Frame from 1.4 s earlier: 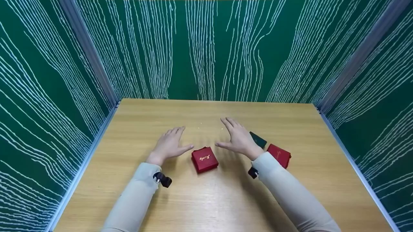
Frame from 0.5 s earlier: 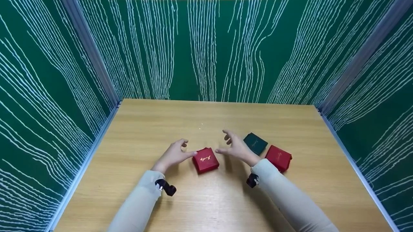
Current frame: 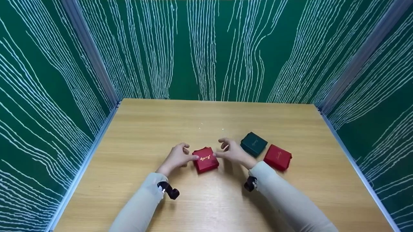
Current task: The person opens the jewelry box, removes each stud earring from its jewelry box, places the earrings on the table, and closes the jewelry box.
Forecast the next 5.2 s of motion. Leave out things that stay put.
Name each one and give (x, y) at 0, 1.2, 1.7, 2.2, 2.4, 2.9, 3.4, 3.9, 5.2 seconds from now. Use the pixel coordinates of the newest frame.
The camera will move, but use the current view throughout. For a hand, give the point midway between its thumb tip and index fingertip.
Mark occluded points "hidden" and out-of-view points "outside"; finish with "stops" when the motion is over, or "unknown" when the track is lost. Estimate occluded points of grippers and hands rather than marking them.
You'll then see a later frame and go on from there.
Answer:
red jewelry box base with black insert: (206, 164) (206, 164) (207, 162) (208, 153) (209, 152) (213, 146) (214, 145) (215, 145) (218, 141)
red jewelry box lid with gold lettering: (205, 159) (205, 158) (206, 157) (208, 149) (208, 148) (212, 143) (214, 141) (215, 142) (220, 139)
left hand: (203, 151) (207, 156) (208, 153) (209, 146) (210, 143) (212, 139) (214, 137) (216, 136) (217, 132)
right hand: (225, 146) (218, 158) (219, 156) (222, 149) (223, 146) (226, 141) (227, 137) stops

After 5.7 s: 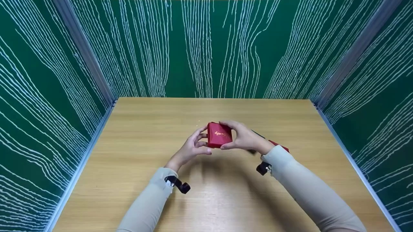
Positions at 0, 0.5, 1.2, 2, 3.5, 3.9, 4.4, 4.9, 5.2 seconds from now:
red jewelry box base with black insert: (219, 137) (214, 142) (212, 143) (211, 148) (191, 135) stops
red jewelry box lid with gold lettering: (219, 135) (216, 139) (214, 140) (215, 137) (223, 137) (223, 148) (223, 159) (223, 163) (223, 163)
left hand: (218, 136) (219, 140) (218, 142) (216, 144) (196, 137) stops
right hand: (227, 134) (224, 138) (222, 139) (223, 136) (232, 137) (231, 147) (231, 157) (230, 161) (230, 162)

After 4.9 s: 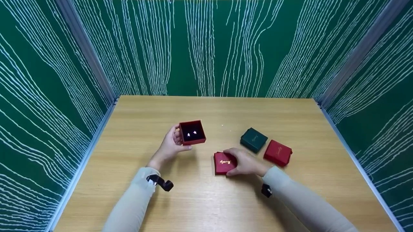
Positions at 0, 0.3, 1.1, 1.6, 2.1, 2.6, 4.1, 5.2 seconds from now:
red jewelry box base with black insert: (192, 133) (193, 133) (196, 135) (201, 137) (203, 139) stops
small silver stud earring: (195, 133) (195, 133) (198, 135) (203, 137) (206, 139) stops
small silver stud earring: (188, 135) (189, 135) (192, 136) (197, 139) (200, 141) stops
left hand: (196, 134) (197, 135) (200, 137) (204, 139) (207, 140) stops
right hand: (232, 161) (233, 161) (230, 146) (223, 137) (218, 136) (218, 137) (215, 140) (215, 140)

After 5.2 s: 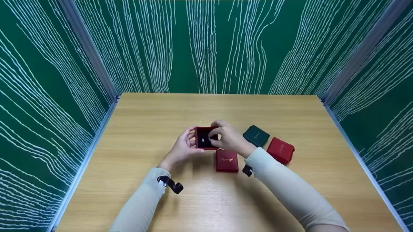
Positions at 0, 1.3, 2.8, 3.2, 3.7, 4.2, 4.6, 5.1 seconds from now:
red jewelry box base with black insert: (206, 138) (202, 137) (188, 136) (188, 137) (188, 136) (189, 136) (192, 136) (195, 138)
small silver stud earring: (210, 138) (213, 134) (206, 158) (204, 163) stops
small silver stud earring: (203, 140) (199, 139) (184, 138) (184, 139) (185, 138) (185, 138) (188, 138) (191, 140)
left hand: (210, 138) (206, 138) (191, 137) (190, 137) (190, 136) (192, 136) (194, 136) (198, 138)
right hand: (217, 138) (220, 134) (215, 158) (213, 163) (212, 163) (216, 153) (221, 143) (223, 136)

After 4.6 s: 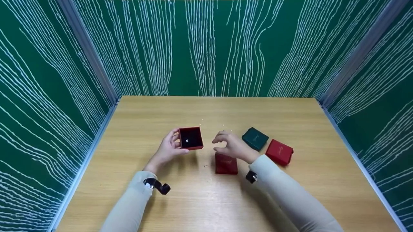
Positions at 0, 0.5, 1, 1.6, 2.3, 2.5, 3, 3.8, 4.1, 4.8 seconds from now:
red jewelry box base with black insert: (191, 139) (195, 140) (199, 140) (201, 141) (202, 142) (203, 142) (203, 142) (202, 143) (201, 142) (189, 139)
small silver stud earring: (187, 140) (191, 142) (195, 142) (197, 143) (199, 144) (200, 144) (200, 145) (201, 144) (203, 143) (209, 143)
left hand: (193, 138) (198, 140) (202, 140) (204, 140) (207, 141) (207, 142) (207, 141) (207, 142) (205, 141) (192, 140)
right hand: (220, 145) (222, 138) (216, 138) (209, 142) (208, 143) (208, 143) (208, 144) (209, 144) (211, 143) (217, 143)

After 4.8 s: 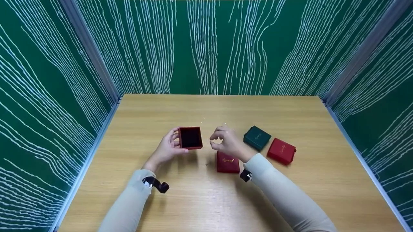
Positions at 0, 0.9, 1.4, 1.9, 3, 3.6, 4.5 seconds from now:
red jewelry box base with black insert: (190, 138) (184, 137) (183, 138) (184, 138) (194, 138) (197, 139) (201, 140)
red jewelry box lid with gold lettering: (228, 162) (228, 162) (228, 162) (228, 162) (229, 162) (229, 162) (232, 144)
small silver stud earring: (211, 142) (196, 161) (194, 167) stops
left hand: (194, 138) (187, 137) (187, 138) (187, 138) (197, 138) (200, 139) (204, 140)
right hand: (218, 141) (204, 160) (203, 164) (204, 160) (231, 158) (233, 162) (238, 145)

